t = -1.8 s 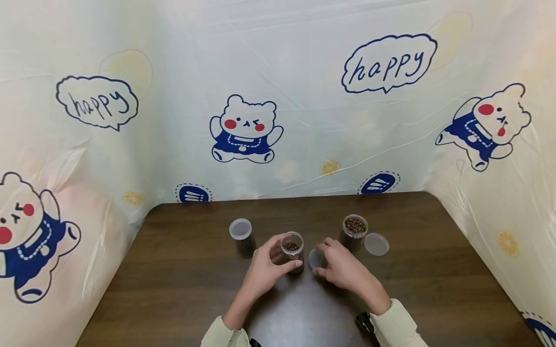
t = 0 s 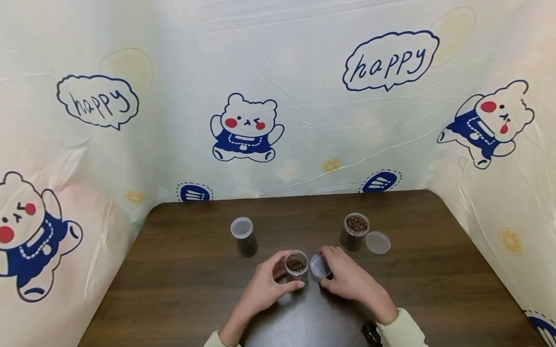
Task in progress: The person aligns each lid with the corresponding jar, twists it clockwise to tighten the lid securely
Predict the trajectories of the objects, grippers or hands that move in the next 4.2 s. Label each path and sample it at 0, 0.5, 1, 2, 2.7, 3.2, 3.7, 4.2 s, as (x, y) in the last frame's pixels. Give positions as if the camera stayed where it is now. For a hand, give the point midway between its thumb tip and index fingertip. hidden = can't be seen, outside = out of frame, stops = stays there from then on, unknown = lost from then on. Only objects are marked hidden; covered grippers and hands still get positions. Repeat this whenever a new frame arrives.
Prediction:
small translucent lid: (321, 266) (318, 261) (320, 251) (301, 257) (297, 260) stops
right hand: (312, 268) (306, 262) (305, 254) (287, 260) (282, 263) stops

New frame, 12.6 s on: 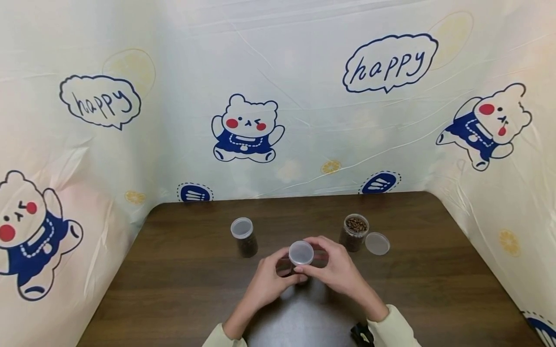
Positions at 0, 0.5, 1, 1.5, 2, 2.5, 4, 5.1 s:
narrow clear jar of coffee beans: (301, 266) (304, 251) (305, 241) stops
small translucent lid: (301, 253) (305, 238) (305, 228) stops
left hand: (297, 264) (297, 249) (298, 239) (296, 236) (296, 236) (296, 236) (324, 226) (349, 229)
right hand: (290, 257) (296, 241) (297, 231) (295, 227) (295, 227) (295, 227) (342, 222) (367, 241)

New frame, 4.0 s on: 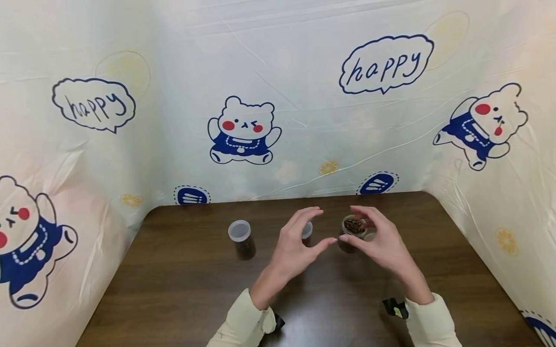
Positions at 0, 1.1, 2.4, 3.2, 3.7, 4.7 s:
wide clear jar of coffee beans: (352, 233) (352, 233) (353, 235) (350, 242) (335, 258) (304, 276)
large translucent lid: (376, 243) (376, 243) (375, 244) (374, 242) (362, 249) (332, 279)
left hand: (321, 228) (347, 230) (350, 231) (347, 239) (333, 255) (302, 275)
right hand: (339, 224) (366, 242) (366, 245) (364, 243) (349, 251) (322, 282)

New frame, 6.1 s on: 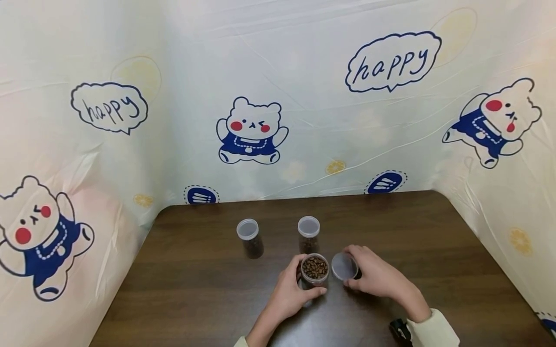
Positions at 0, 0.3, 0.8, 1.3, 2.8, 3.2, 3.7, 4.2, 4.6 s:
large translucent lid: (345, 266) (347, 255) (350, 258) (338, 255) (315, 267) stops
right hand: (336, 269) (336, 257) (337, 260) (323, 256) (302, 270) stops

